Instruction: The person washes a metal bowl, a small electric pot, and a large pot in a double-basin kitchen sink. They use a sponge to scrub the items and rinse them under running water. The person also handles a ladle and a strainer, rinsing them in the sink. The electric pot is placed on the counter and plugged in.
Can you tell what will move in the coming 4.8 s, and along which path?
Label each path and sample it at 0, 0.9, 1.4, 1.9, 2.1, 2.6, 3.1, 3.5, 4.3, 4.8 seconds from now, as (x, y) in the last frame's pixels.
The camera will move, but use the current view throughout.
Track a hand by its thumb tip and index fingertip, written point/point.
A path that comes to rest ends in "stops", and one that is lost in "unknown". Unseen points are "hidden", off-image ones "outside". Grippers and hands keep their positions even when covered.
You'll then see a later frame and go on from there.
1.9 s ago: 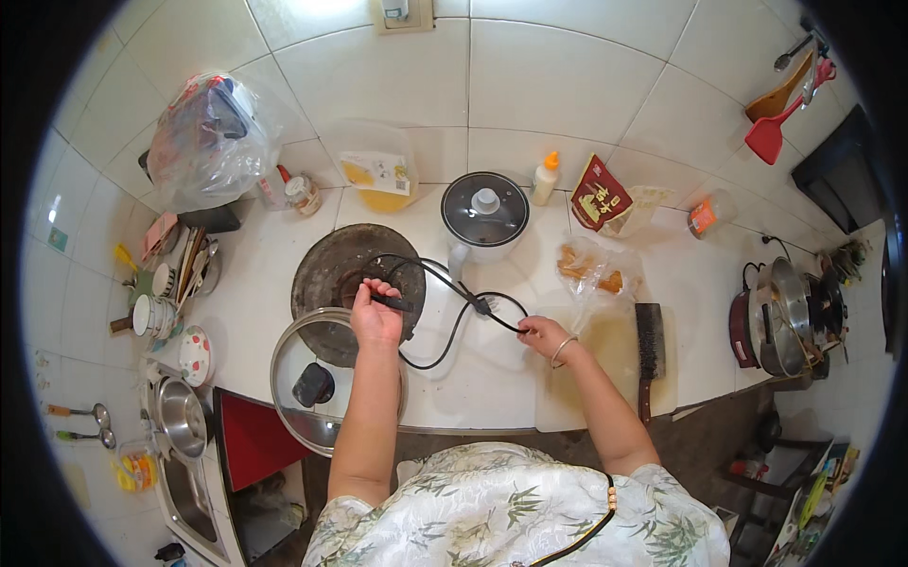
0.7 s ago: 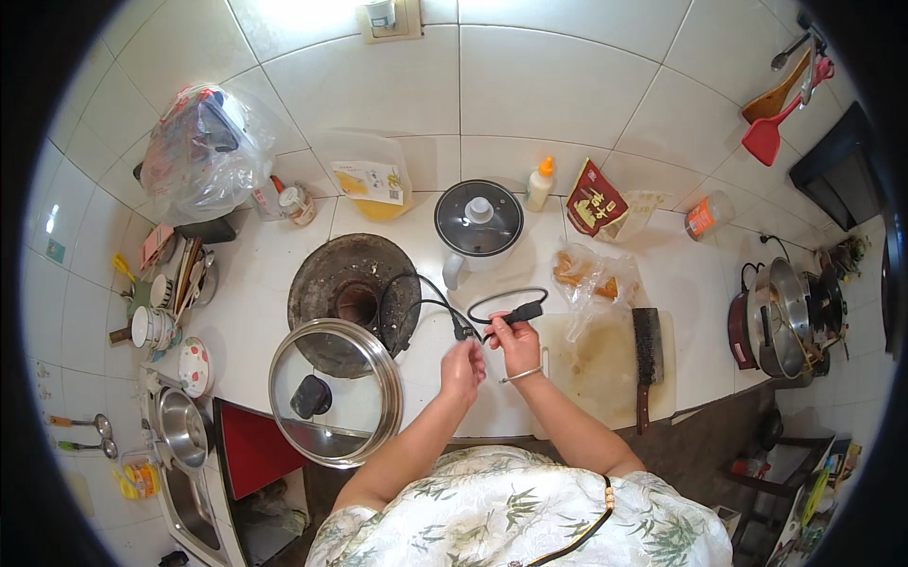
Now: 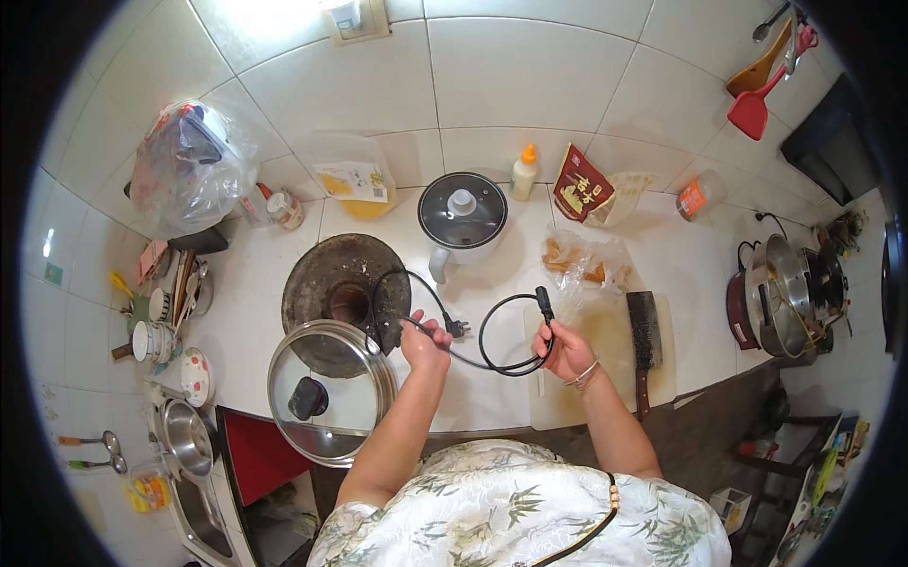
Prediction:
black power cord (small pot's): (475, 340) (439, 332) (425, 340) (408, 330) (429, 327) (453, 280) (517, 273) (530, 291) (496, 355) (488, 380)
left hand: (402, 319)/(421, 315) (417, 357)/(431, 361) (407, 359)/(408, 365) (371, 341)/(376, 336) (386, 338)/(398, 333) (399, 315)/(407, 306) (438, 298)/(456, 294) (485, 332)/(498, 341) (468, 354)/(467, 344) (477, 397)/(464, 387)
right hand: (555, 320)/(548, 336) (475, 347)/(464, 318) (465, 336)/(421, 308) (443, 316)/(436, 290) (461, 318)/(467, 307) (496, 254)/(494, 261) (572, 264)/(562, 278) (577, 287)/(569, 298) (529, 329)/(530, 341) (503, 360)/(510, 369)

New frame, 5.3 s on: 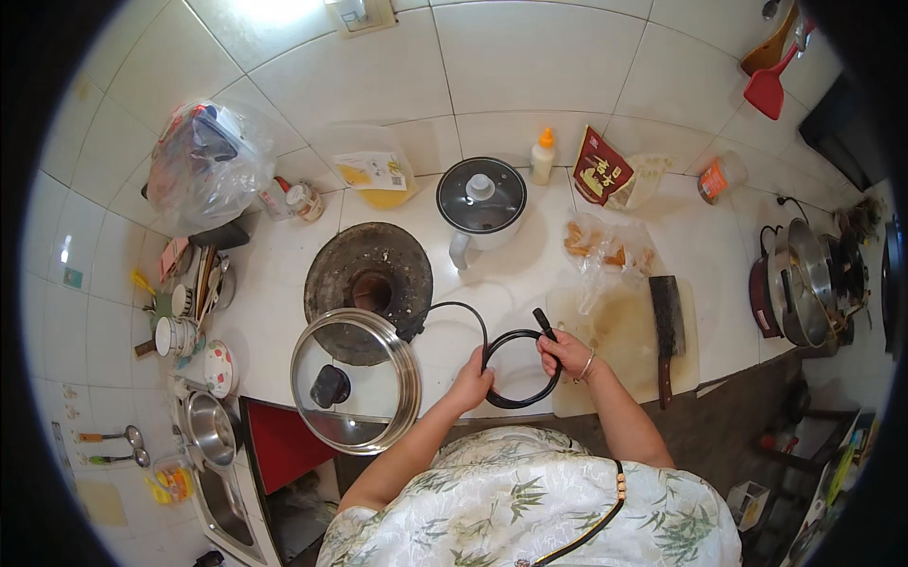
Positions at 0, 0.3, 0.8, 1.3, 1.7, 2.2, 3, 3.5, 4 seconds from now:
black power cord (small pot's): (511, 363) (503, 357) (496, 338) (481, 275) (476, 188) (472, 190) (468, 176) stops
small white electric pot with glass lid: (481, 203) (481, 203) (481, 203) (481, 203) (481, 203) (478, 203) (464, 184) stops
left hand: (493, 369)/(490, 348) (478, 360)/(473, 351) (466, 352)/(470, 336) (441, 247)/(442, 236) (437, 190)/(438, 180) (442, 202)/(435, 191) (431, 190)/(409, 183) (434, 206)/(412, 193) (426, 259)/(406, 244)
right hand: (541, 338)/(544, 350) (520, 348)/(518, 340) (510, 317)/(520, 290) (508, 272)/(520, 287) (498, 170)/(512, 190) (504, 184)/(517, 184) (500, 173)/(508, 172) (529, 179)/(521, 199) (526, 212)/(534, 205)

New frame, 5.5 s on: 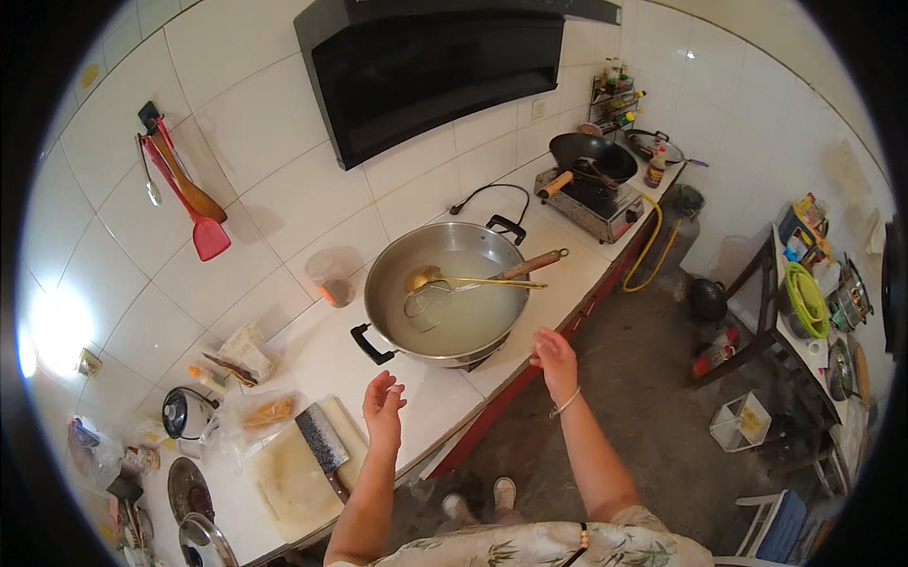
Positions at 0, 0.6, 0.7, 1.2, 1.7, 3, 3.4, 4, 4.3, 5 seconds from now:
large steel pot with black handles: (447, 293) (446, 290) (449, 289) (444, 304) (427, 334) (411, 364) (402, 370) (420, 347) (417, 350) (412, 360)
gold ladle: (457, 279) (452, 276) (451, 273) (455, 266) (451, 289) (430, 338) stops
wire strainer with wooden handle: (475, 286) (472, 280) (471, 273) (473, 267) (471, 293) (465, 325) stops
black power cord (large pot's): (499, 189) (499, 189) (499, 189) (499, 189) (499, 189) (499, 189) (499, 189) (499, 189) (499, 189) (479, 247)
left hand: (395, 387)/(388, 373) (383, 364)/(374, 352) (381, 357)/(373, 347) (360, 371)/(342, 362) (328, 384)/(312, 375) (410, 441)/(381, 438) (361, 446)/(338, 446) (510, 298)/(485, 288) (498, 311)/(476, 300) (487, 308)/(473, 297)
right hand: (539, 343)/(540, 332) (523, 262)/(536, 250) (524, 252)/(531, 240) (518, 251)/(515, 245) (521, 301)/(514, 279) (455, 289)/(462, 290) (472, 309)/(481, 312) (481, 279)/(486, 285) (452, 293)/(452, 297) (434, 277)/(427, 276)

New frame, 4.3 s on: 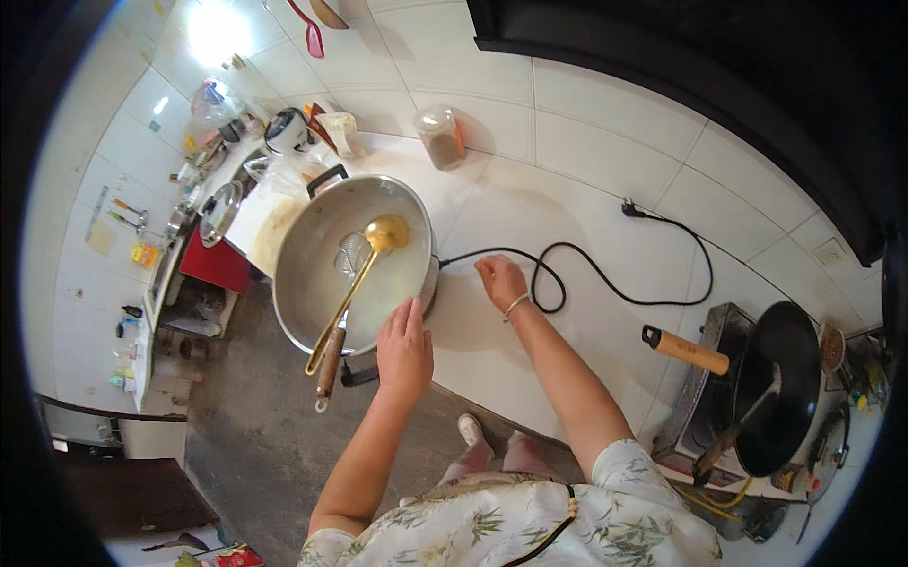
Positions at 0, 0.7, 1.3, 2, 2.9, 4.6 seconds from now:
large steel pot with black handles: (355, 265) (355, 265) (350, 262) (350, 262) (352, 263) (392, 271)
wire strainer with wooden handle: (342, 302) (342, 302) (342, 302) (342, 302) (342, 302) (356, 315)
black power cord (large pot's): (575, 258) (599, 266) (587, 265) stops
left hand: (424, 333)/(417, 301) (421, 318)/(427, 295) (303, 320)/(305, 295) (331, 341)/(341, 315) (340, 303)/(359, 294) (349, 166)/(358, 170)
right hand: (479, 266)/(481, 267) (525, 233)/(525, 225) (452, 339)/(452, 301) (350, 378)/(357, 360) (306, 364)/(348, 373) (391, 377)/(398, 376)

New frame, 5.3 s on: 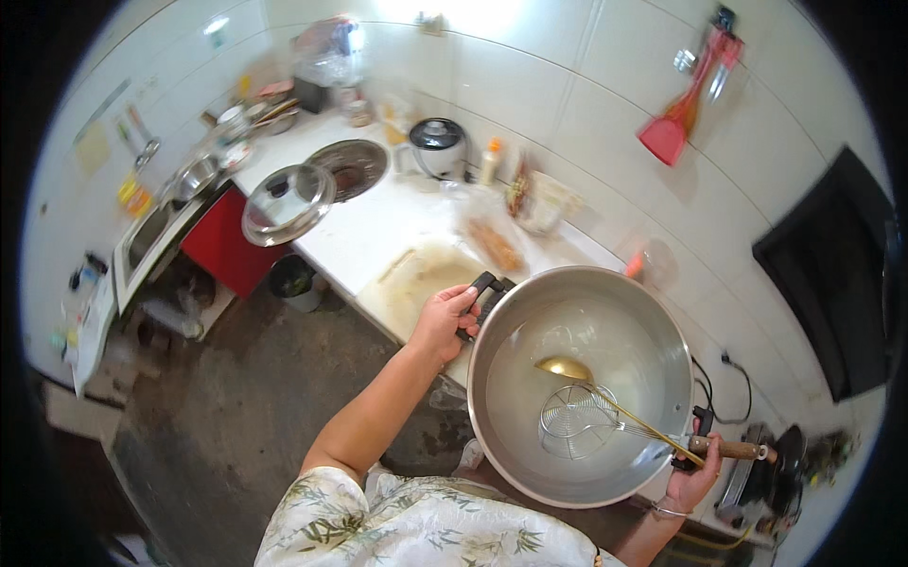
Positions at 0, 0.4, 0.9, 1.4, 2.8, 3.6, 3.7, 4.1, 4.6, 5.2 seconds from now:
large steel pot with black handles: (580, 386) (378, 362) (176, 329) (119, 297) (98, 262) stops
gold ladle: (606, 398) (409, 365) (173, 315) (119, 273) (105, 252) (107, 253) (107, 255) stops
wire strainer with wooden handle: (631, 431) (447, 389) (210, 309) (145, 274) (119, 266) (120, 269) (120, 271) stops
left hand: (473, 288)/(477, 291) (208, 315)/(210, 313) (105, 357)/(107, 359) (79, 345)/(83, 346) (61, 286)/(65, 288) (59, 274)/(65, 277) (59, 273)/(65, 276) (59, 267)/(65, 270) (57, 265)/(64, 267) (60, 254)/(67, 257)
right hand: (717, 439)/(713, 432) (550, 374)/(540, 367) (207, 244)/(210, 243) (144, 221)/(146, 222) (134, 224)/(132, 229) (137, 225)/(135, 231) stops

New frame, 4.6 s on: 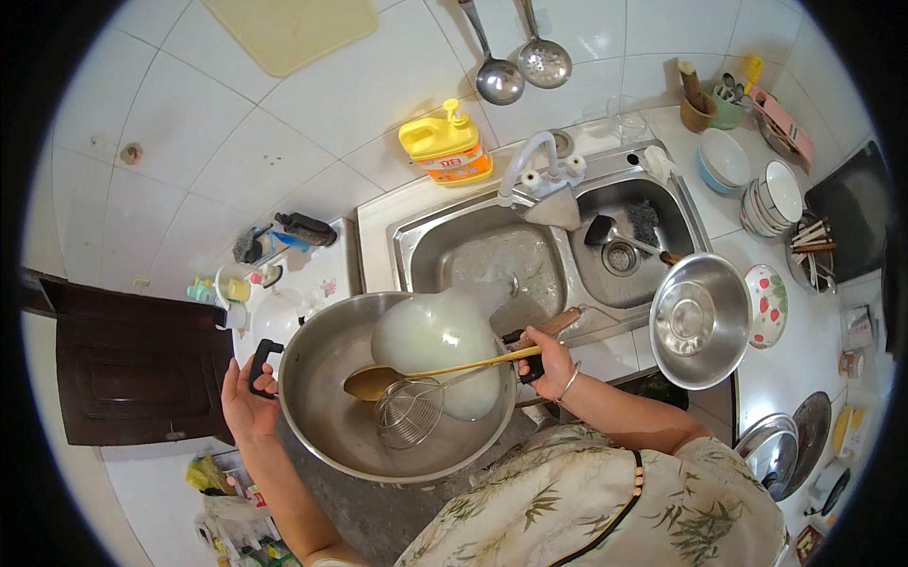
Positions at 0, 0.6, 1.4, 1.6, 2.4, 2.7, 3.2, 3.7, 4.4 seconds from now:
large steel pot with black handles: (397, 387) (395, 363) (374, 341) (374, 327) (382, 298) (377, 309) (452, 272) (481, 264) (490, 275)
gold ladle: (426, 373) (430, 351) (404, 338) (401, 327) (397, 308) (393, 318) (480, 255) (506, 246) (512, 263)
wire strainer with wooden handle: (451, 386) (453, 363) (422, 357) (420, 347) (410, 329) (408, 338) (508, 273) (531, 256) (538, 295)
left hand: (230, 361)/(254, 354) (232, 329)/(259, 325) (236, 250)/(258, 251) (242, 221)/(261, 224) (287, 149)/(294, 142) (276, 170)/(282, 163) (316, 253)/(324, 253) (372, 280)/(378, 283) (387, 303)/(384, 298)
right hand: (530, 328)/(524, 337) (536, 310)/(529, 320) (505, 332)/(498, 339) (503, 327)/(496, 335) (496, 329)/(490, 336) (492, 335)/(485, 342) (584, 237)/(577, 243) (588, 222)/(588, 224) (577, 298)/(595, 270)

